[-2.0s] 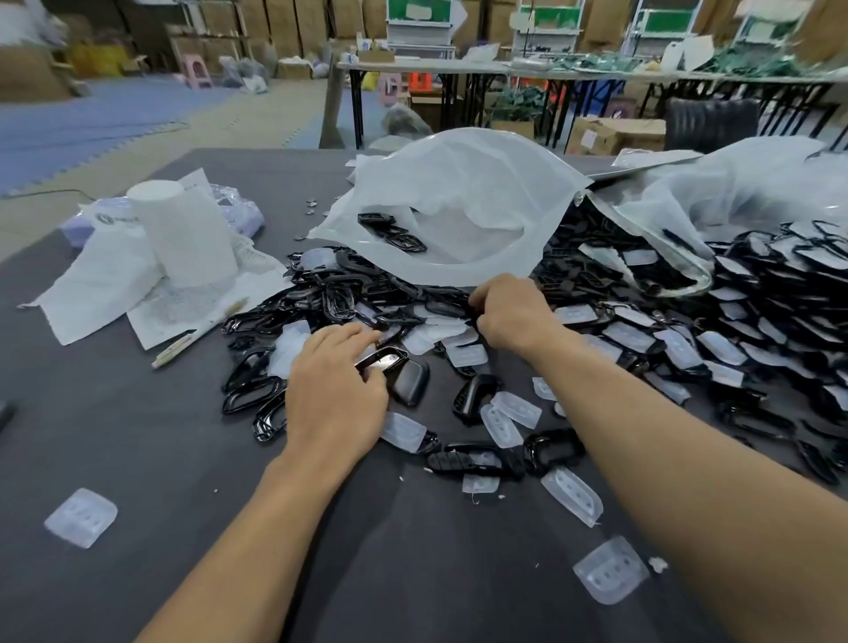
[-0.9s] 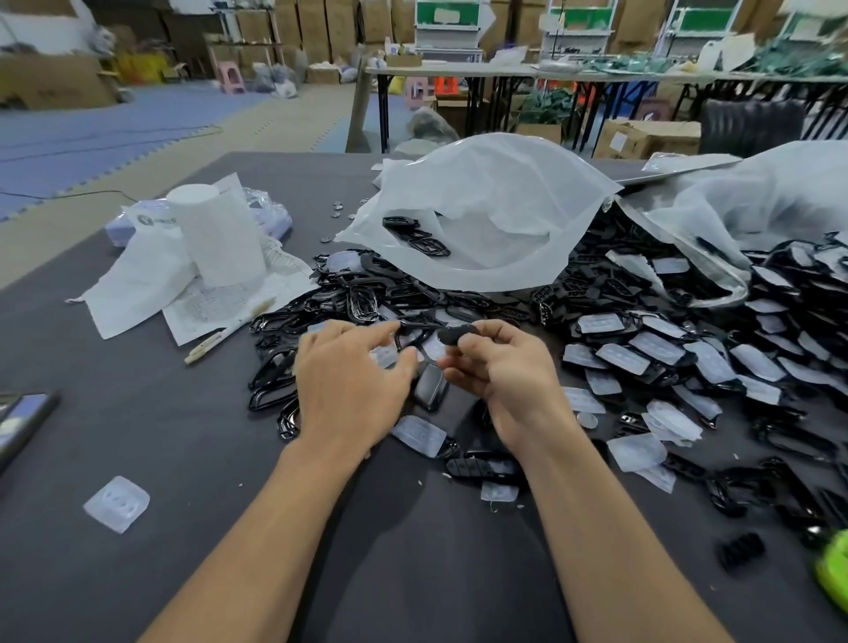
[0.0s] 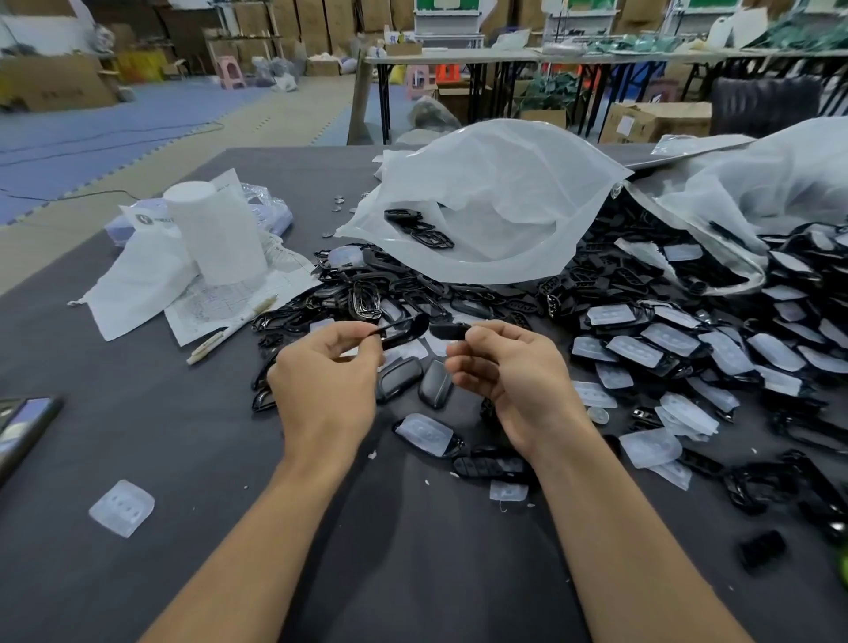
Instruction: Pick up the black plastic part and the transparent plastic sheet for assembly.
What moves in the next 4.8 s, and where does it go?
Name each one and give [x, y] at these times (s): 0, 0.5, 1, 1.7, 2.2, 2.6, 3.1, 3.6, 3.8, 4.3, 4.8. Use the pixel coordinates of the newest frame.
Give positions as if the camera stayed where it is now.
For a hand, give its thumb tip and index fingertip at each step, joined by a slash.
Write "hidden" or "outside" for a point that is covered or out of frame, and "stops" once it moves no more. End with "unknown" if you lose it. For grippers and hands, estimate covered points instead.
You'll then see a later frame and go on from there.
black plastic key fob frame: [400, 330] [428, 344] [423, 333] [423, 346] [434, 358] [430, 359] [417, 351] [416, 347] [415, 345] [423, 349] [410, 343]
small black button insert: [449, 331] [453, 347] [455, 341] [457, 334] [442, 358] [433, 356] [419, 348] [417, 344] [415, 341] [423, 344] [412, 339]
left hand: [373, 336]/[379, 322] [416, 342]/[407, 323] [417, 348]/[406, 317] [404, 342]/[417, 308] [424, 356]/[423, 333] [426, 370]/[426, 342] [412, 349]/[414, 321] [429, 365]/[429, 343] [421, 355]/[405, 329] [424, 355]/[417, 335] [410, 348]/[411, 335]
right hand: [465, 337]/[465, 335] [444, 355]/[444, 356] [452, 346]/[447, 343] [461, 346]/[439, 325] [452, 378]/[423, 343] [448, 371]/[441, 349] [434, 369]/[424, 356] [432, 368]/[425, 353] [430, 363]/[426, 358] [432, 364]/[428, 360] [422, 348]/[422, 350]

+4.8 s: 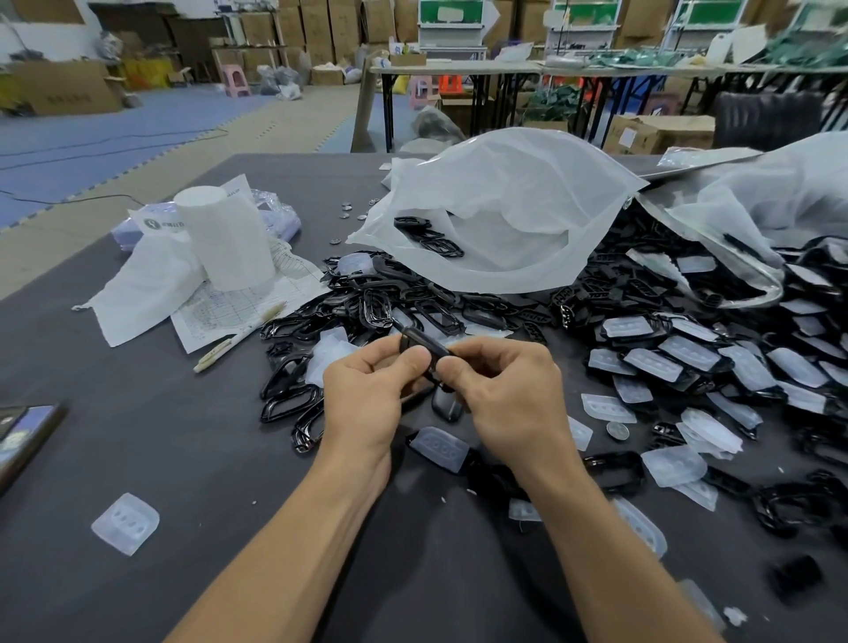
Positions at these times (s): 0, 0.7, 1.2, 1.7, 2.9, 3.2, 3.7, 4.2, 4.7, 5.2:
black plastic key fob frame: [425, 353] [441, 360] [437, 358] [429, 363] [423, 373] [424, 372] [431, 374] [428, 373] [436, 366] [439, 373]
small black button insert: [427, 349] [441, 357] [437, 355] hidden [422, 370] [424, 369] [431, 374] hidden hidden hidden
translucent plastic sheet: hidden hidden hidden hidden [461, 333] [453, 354] [444, 358] [432, 349] [438, 350] [437, 369]
left hand: [424, 357]/[425, 344] [455, 380]/[443, 372] [437, 373]/[441, 354] [429, 366]/[434, 373] [419, 377]/[436, 359] [422, 374]/[442, 357] [426, 375]/[449, 354] [424, 375]/[444, 359] [431, 365]/[451, 351] [445, 367]/[457, 360]
right hand: [438, 358]/[438, 360] [456, 362]/[451, 360] [448, 361]/[447, 371] [423, 396]/[427, 378] [462, 336]/[474, 327] [457, 361]/[452, 340] [452, 361]/[451, 350] [439, 367]/[443, 361] [440, 359]/[451, 321] [439, 367]/[437, 373]

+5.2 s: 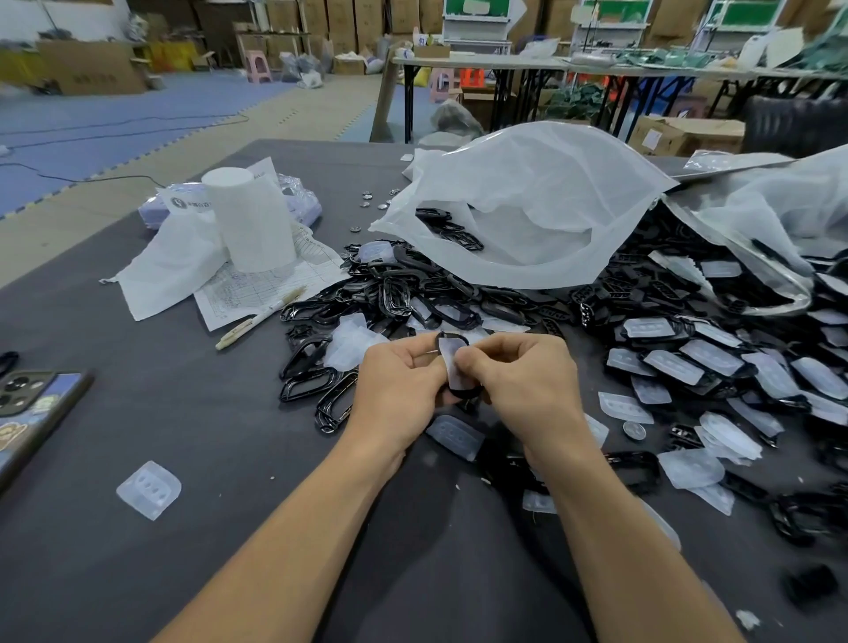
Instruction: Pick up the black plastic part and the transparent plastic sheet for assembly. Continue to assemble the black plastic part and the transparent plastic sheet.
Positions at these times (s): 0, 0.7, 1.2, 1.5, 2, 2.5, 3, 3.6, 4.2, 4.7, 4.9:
black plastic key fob frame: [457, 363] [460, 363] [445, 346] [447, 350] [451, 351] [459, 348] [462, 351] [458, 357] [459, 366] [534, 363] [564, 362]
translucent plastic sheet: [456, 359] [460, 354] [445, 341] [447, 345] [451, 348] [458, 347] [457, 351] [458, 356] [459, 365] [534, 361] [565, 359]
left hand: [464, 357]/[476, 351] [455, 364]/[462, 360] [445, 344]/[455, 350] [443, 346]/[446, 344] [442, 346]/[454, 344] [438, 358]/[441, 346] [447, 357]/[448, 345] [442, 339]/[451, 333] [444, 348]/[451, 346] [430, 337]/[437, 335] [406, 352]/[415, 315]
right hand: [458, 357]/[455, 363] [463, 343]/[470, 355] [450, 346]/[462, 347] [449, 354]/[459, 348] [454, 363]/[456, 354] [470, 364]/[461, 334] [468, 339]/[464, 335] [471, 341]/[464, 346] [458, 389]/[445, 339] [673, 350]/[654, 315] [661, 333]/[633, 293]

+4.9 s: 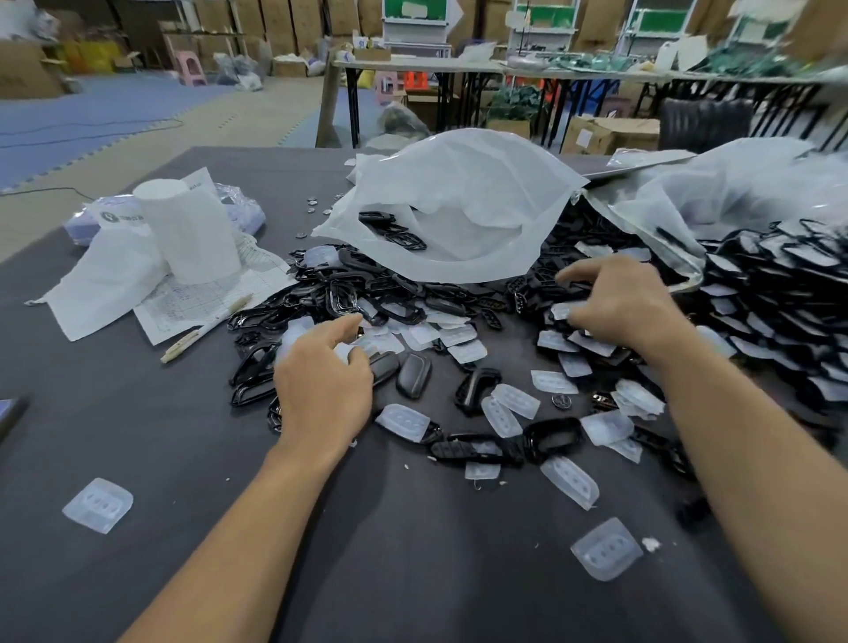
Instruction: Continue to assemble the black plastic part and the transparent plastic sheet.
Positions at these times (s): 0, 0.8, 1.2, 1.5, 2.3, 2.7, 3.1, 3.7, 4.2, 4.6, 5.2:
black plastic key fob frame: [497, 345] [601, 331] stops
translucent plastic sheet: [497, 343] [601, 328] stops
black plastic key fob frame: hidden [451, 292] [404, 318] [385, 334] [375, 339] [381, 341] [386, 336] [383, 337] [388, 345] [398, 343] [408, 347]
small black button insert: hidden hidden hidden hidden [484, 313] [460, 314] [401, 334] [414, 320] [405, 336] [406, 343] [409, 343]
left hand: [354, 348]/[360, 313] [328, 342]/[330, 325] [371, 350]/[359, 276] [375, 331]/[381, 321] [366, 333]/[361, 309] [373, 336]/[369, 319] [380, 344]/[377, 326] [381, 339]/[374, 330] [387, 338]/[381, 328] [389, 340]/[396, 316] [411, 358]/[412, 330]
right hand: [579, 313]/[555, 280] [469, 310]/[462, 308] [422, 337]/[417, 340] [453, 322]/[439, 319] [506, 330]/[487, 305] [471, 317]/[463, 317] [412, 346]/[410, 337] [422, 336]/[423, 334] [410, 340]/[414, 327] [413, 335]/[416, 334] [416, 335]/[413, 336]

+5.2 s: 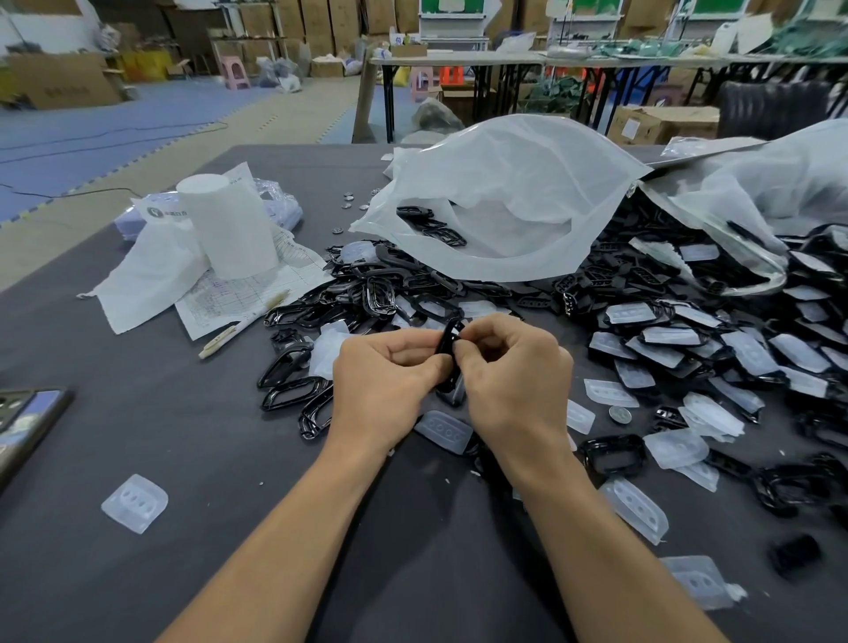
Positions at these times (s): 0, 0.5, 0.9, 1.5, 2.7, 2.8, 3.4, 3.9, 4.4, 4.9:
black plastic key fob frame: [450, 350] [451, 357] [453, 362] [357, 319] [411, 332] [417, 333] [419, 343] [367, 324] [406, 335] [416, 346]
small black button insert: [452, 346] [451, 353] [454, 358] [357, 319] [411, 331] [417, 331] [421, 340] [367, 323] [407, 334] hidden
translucent plastic sheet: hidden hidden hidden [458, 336] [443, 320] [442, 329] [445, 341] [468, 325] [445, 339] [435, 330]
left hand: [454, 362]/[455, 331] [446, 357]/[452, 335] [448, 353]/[466, 354] [344, 317]/[369, 328] [400, 324]/[419, 332] [409, 324]/[422, 328] [420, 333]/[444, 330] [352, 319]/[324, 289] [406, 322]/[406, 310] [411, 335]/[415, 328]
right hand: [459, 337]/[456, 338] [455, 333]/[458, 336] [461, 344]/[457, 345] [477, 338]/[452, 331] [461, 312]/[454, 311] [449, 320]/[442, 317] [447, 341]/[437, 337] [483, 332]/[482, 323] [457, 346]/[449, 322] [439, 347]/[445, 344]

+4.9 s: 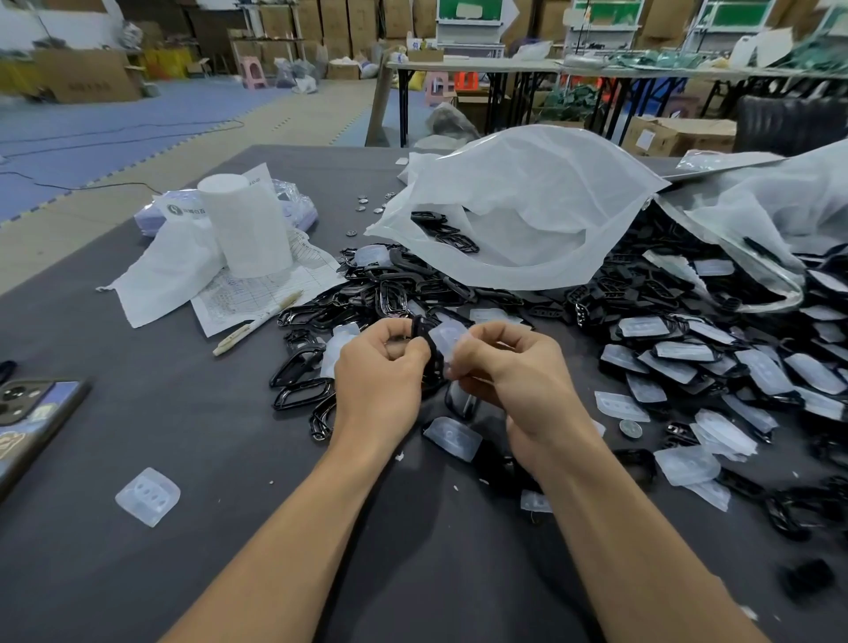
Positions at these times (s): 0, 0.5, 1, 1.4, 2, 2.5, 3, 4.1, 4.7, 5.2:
black plastic key fob frame: [427, 351] [452, 343] [440, 349] [440, 345] [446, 343] [449, 354] [458, 350] [456, 357] [450, 357] [458, 354]
translucent plastic sheet: [448, 337] [456, 337] [442, 344] [440, 342] [448, 342] [449, 351] [458, 349] [456, 356] [450, 355] [457, 352]
left hand: [423, 341]/[427, 334] [444, 349]/[468, 342] [437, 346]/[457, 351] [435, 353]/[444, 333] [430, 341]/[436, 340] [442, 355]/[453, 340] [439, 376]/[463, 342] [441, 343]/[454, 345] [437, 349]/[455, 350] [440, 364]/[455, 366]
right hand: [450, 354]/[458, 351] [458, 333]/[460, 352] [445, 337]/[467, 367] [451, 350]/[448, 345] [446, 347]/[452, 320] [451, 370]/[446, 352] [463, 363]/[465, 342] [464, 338]/[455, 335] [460, 353]/[451, 343] [468, 363]/[459, 338]

